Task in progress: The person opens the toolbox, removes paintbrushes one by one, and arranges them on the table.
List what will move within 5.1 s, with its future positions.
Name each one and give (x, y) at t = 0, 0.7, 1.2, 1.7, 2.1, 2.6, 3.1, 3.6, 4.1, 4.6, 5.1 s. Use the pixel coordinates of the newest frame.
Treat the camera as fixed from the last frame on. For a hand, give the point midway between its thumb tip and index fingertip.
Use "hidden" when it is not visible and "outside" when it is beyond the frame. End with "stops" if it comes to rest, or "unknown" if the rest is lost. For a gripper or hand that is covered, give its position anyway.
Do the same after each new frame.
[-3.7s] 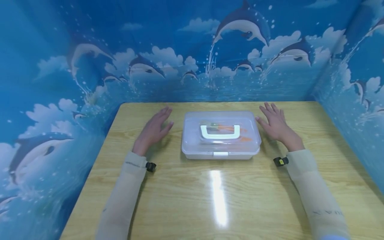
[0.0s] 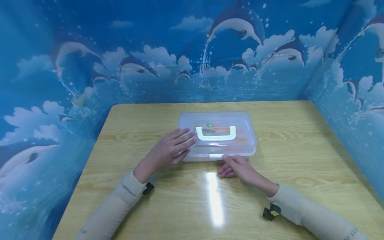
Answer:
right hand: (220, 160) (219, 159) (219, 160) (219, 162) (220, 163) (220, 163) (220, 167) (220, 172) (221, 171) (225, 171) (227, 175)

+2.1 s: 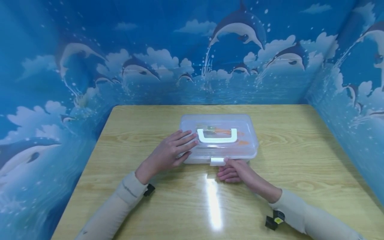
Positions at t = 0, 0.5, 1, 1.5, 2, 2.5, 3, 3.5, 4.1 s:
right hand: (221, 165) (221, 165) (222, 169) (221, 174) (222, 173) (226, 173) (228, 177) (240, 163) (246, 151)

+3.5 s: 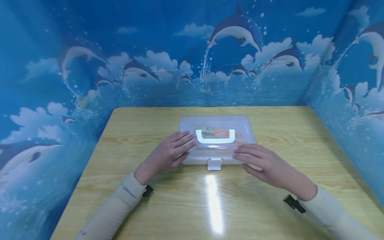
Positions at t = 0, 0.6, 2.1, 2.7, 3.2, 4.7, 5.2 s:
right hand: (237, 162) (243, 151) (240, 148) (241, 147) (240, 150) (242, 144) (243, 140)

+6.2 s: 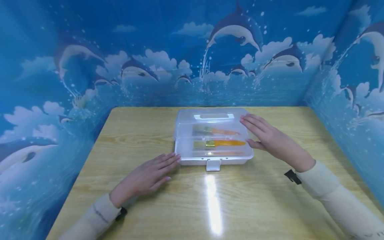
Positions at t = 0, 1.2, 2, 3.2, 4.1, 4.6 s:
right hand: (244, 132) (244, 124) (243, 115) (243, 106) (244, 101) (242, 93)

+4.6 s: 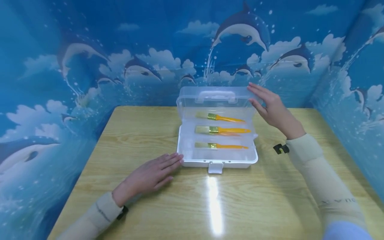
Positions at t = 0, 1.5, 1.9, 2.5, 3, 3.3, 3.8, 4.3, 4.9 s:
right hand: (248, 94) (244, 83) (244, 83) (241, 85) (240, 88) (238, 91) (238, 98) (236, 99) (237, 101)

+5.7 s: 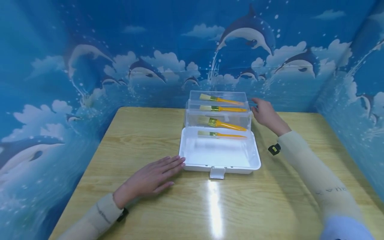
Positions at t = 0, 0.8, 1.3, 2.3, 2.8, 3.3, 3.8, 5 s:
right hand: (250, 102) (250, 111) (240, 118) (229, 130) (228, 132) (227, 134) stops

